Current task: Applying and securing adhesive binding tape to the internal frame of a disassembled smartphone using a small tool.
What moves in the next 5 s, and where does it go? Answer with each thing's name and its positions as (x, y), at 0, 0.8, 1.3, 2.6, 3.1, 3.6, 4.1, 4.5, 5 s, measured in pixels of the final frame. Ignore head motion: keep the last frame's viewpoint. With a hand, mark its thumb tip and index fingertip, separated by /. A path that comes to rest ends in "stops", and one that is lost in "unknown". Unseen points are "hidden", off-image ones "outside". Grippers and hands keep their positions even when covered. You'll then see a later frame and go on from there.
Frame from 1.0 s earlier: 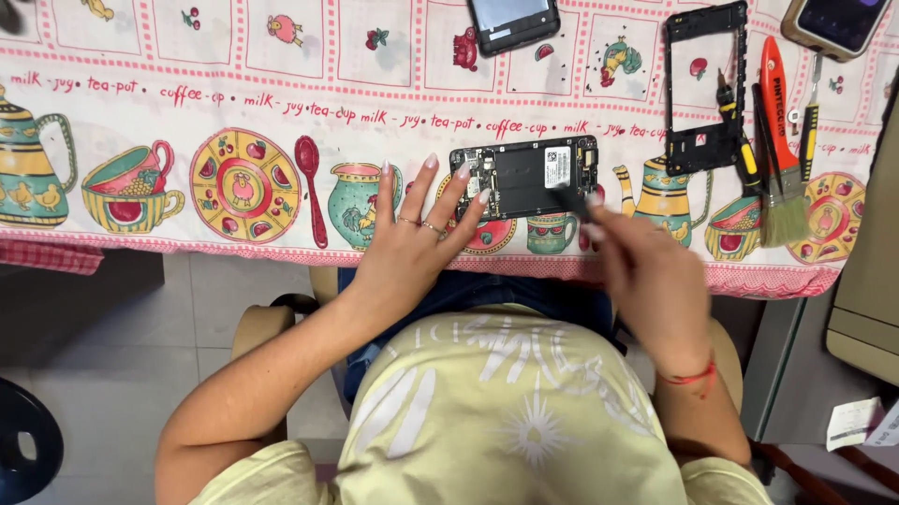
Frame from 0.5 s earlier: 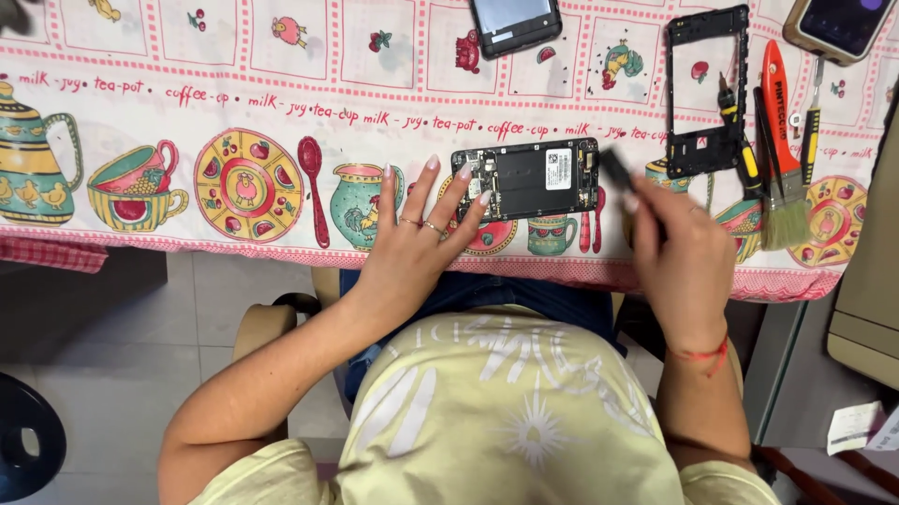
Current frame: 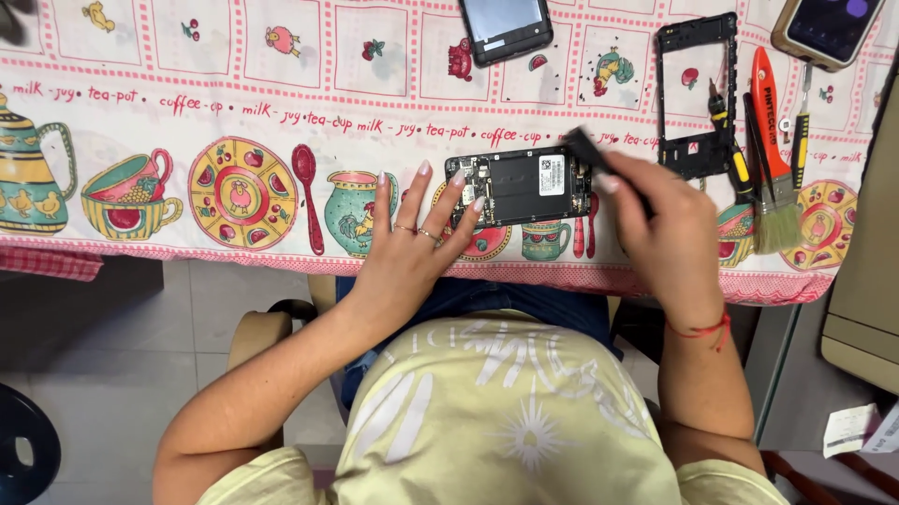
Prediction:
small black cleaning brush: (593, 159) (620, 171) (588, 184) (627, 219) (625, 220) (647, 222) (614, 208) (605, 231) (617, 240)
disassembled smartphone with exposed circuit board: (518, 187) (521, 192) (521, 191) (516, 189) (516, 191) (515, 188) (516, 188) (521, 188) (536, 210)
left hand: (452, 228)/(479, 205) (447, 228)/(476, 209) (431, 230)/(478, 208) (423, 248)/(483, 205) (426, 253)/(486, 203) (429, 250)/(478, 204) (423, 255)/(486, 201) (426, 250)/(489, 200) (433, 246)/(490, 219)
right hand: (609, 183)/(606, 158) (640, 191)/(634, 167) (604, 209)/(600, 182) (663, 242)/(647, 225) (660, 237)/(641, 220) (682, 240)/(666, 218) (630, 225)/(618, 207) (638, 241)/(618, 230) (658, 249)/(627, 234)

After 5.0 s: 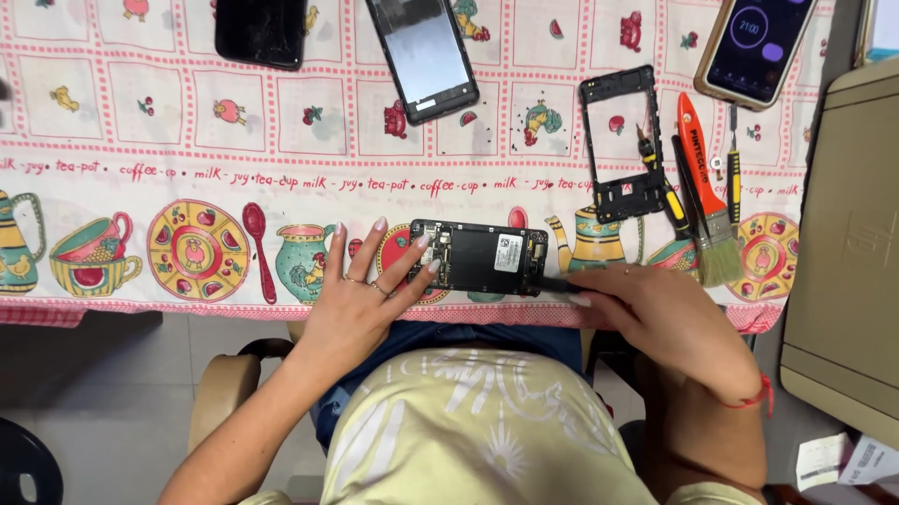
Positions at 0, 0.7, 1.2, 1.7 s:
small black cleaning brush: (556, 286) (536, 292) (458, 287) (543, 295)
left hand: (382, 296)/(432, 269) (426, 293)/(412, 229) (424, 293)/(414, 229) (427, 295)/(416, 235)
right hand: (593, 295)/(568, 278) (564, 305)/(550, 284) (479, 306)/(493, 310) (563, 301)/(574, 301)

